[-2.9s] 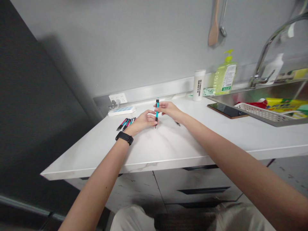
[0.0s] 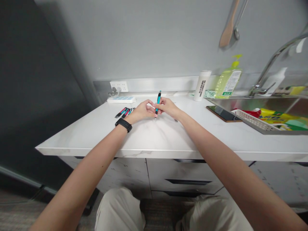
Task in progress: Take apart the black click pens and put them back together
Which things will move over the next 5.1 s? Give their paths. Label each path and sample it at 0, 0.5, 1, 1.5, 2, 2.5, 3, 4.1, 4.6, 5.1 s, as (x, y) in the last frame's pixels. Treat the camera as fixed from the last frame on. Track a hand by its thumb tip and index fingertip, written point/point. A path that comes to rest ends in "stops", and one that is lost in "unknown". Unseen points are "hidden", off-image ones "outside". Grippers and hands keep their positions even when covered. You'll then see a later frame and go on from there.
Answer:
teal and black click pen: (158, 105) (156, 103) (156, 106) (158, 110) (160, 117) (160, 118) (162, 119) (160, 121) (166, 108) (167, 114)
left hand: (158, 117)/(153, 107) (157, 115)/(152, 106) (158, 117)/(153, 109) (156, 117)/(153, 118) (140, 116)/(148, 113) (142, 115)/(147, 115) (142, 116)/(147, 117) (147, 130)/(147, 129) stops
right hand: (150, 105)/(159, 105) (154, 104)/(155, 107) (152, 106)/(156, 109) (154, 109)/(155, 100) (155, 115)/(154, 106) (154, 116)/(153, 110) (160, 120)/(160, 114) (160, 124)/(158, 118) (167, 110)/(166, 105) (167, 116)/(167, 113)

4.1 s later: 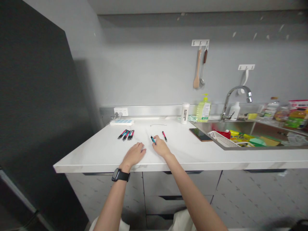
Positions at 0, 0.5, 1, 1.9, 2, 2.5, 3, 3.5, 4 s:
teal and black click pen: (154, 142) (159, 131) (160, 136) stops
right hand: (154, 144)/(153, 139) (160, 133)/(159, 129) (160, 138)/(160, 135) (164, 137)/(164, 134) (164, 138)/(164, 135) (164, 138)/(165, 135) (161, 138)/(163, 138) stops

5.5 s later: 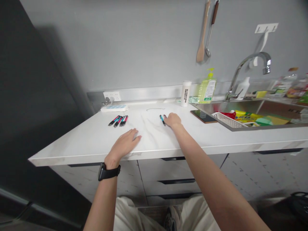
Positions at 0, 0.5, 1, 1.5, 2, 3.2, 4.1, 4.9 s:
left hand: (140, 137)/(137, 131) (140, 136)/(137, 132) (139, 136)/(137, 132) (140, 136)/(138, 132) (139, 137)/(138, 132) (142, 120)/(140, 124) (125, 119)/(124, 123) (129, 121)/(126, 125)
right hand: (165, 119)/(169, 118) (167, 119)/(169, 116) (166, 120)/(166, 118) (169, 119)/(168, 117) (168, 120)/(167, 120) (165, 118)/(166, 120) (167, 119)/(167, 121) (162, 121)/(166, 124)

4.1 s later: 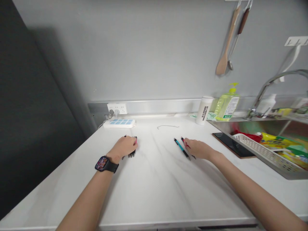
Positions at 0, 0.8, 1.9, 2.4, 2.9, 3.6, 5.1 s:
teal and black click pen: (181, 148) (181, 147) (182, 147) (183, 146) (182, 145) (186, 146) (186, 143)
pink and black click pen (barrel): (135, 143) (140, 144) (141, 145) (142, 145) (142, 145) (142, 146) (171, 145)
left hand: (135, 143)/(133, 148) (140, 146)/(136, 151) (142, 148)/(138, 153) (143, 149)/(139, 153) (142, 149)/(139, 153) (143, 149)/(139, 153) (163, 154)/(158, 157)
right hand: (187, 144)/(186, 146) (181, 149)/(186, 152) (185, 145)/(186, 143) (187, 145)/(185, 141) (188, 141)/(187, 139) (185, 143)/(185, 141) (165, 148)/(166, 150)

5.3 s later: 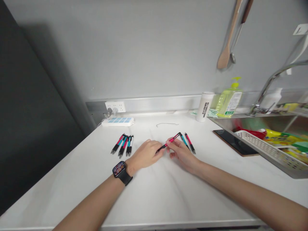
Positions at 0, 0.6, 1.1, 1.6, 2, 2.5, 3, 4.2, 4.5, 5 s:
black pen grip section: (160, 149) (165, 144) (165, 145) (165, 148) (165, 145) (163, 147) (162, 149) hidden hidden (154, 147)
left hand: (164, 150)/(161, 153) (165, 147)/(168, 146) (168, 149)/(165, 150) (171, 149)/(166, 154) (169, 148)/(166, 148) (168, 147)/(165, 148) (167, 152)/(163, 149) (164, 147)/(163, 148) (162, 146)/(164, 148) (152, 148)/(156, 148)
right hand: (166, 142)/(167, 144) (169, 138)/(168, 141) (170, 137)/(168, 142) (168, 138)/(166, 135) (169, 138)/(169, 136) (170, 137)/(171, 135) (169, 138)/(171, 138) (170, 140)/(172, 136) (171, 139)/(173, 135) (175, 138)/(177, 135)

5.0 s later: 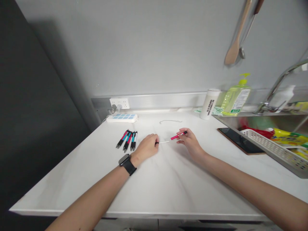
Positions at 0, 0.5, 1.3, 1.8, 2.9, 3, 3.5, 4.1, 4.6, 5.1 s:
pink and black click pen (barrel): (179, 135) (178, 137) (171, 138) (168, 139) stops
white pen ink refill: (165, 142) (164, 141) (163, 140) (162, 140) (169, 137) (171, 136) (172, 137) (170, 150) (169, 150) (171, 154)
left hand: (156, 144)/(159, 144) (156, 144)/(159, 145) (156, 143)/(158, 143) (157, 144)/(159, 144) (160, 144)/(161, 144) (158, 144)/(160, 145) (157, 145)/(160, 143) (166, 155)/(168, 156) (161, 149)/(165, 151) (160, 147)/(163, 149)
right hand: (178, 135)/(180, 131) (178, 138)/(177, 133) (175, 145)/(168, 143) (173, 145)/(169, 145) (177, 138)/(171, 132) (177, 138)/(171, 131) (175, 137)/(172, 133) (169, 147)/(167, 144) (171, 148)/(168, 148) (170, 148)/(167, 150)

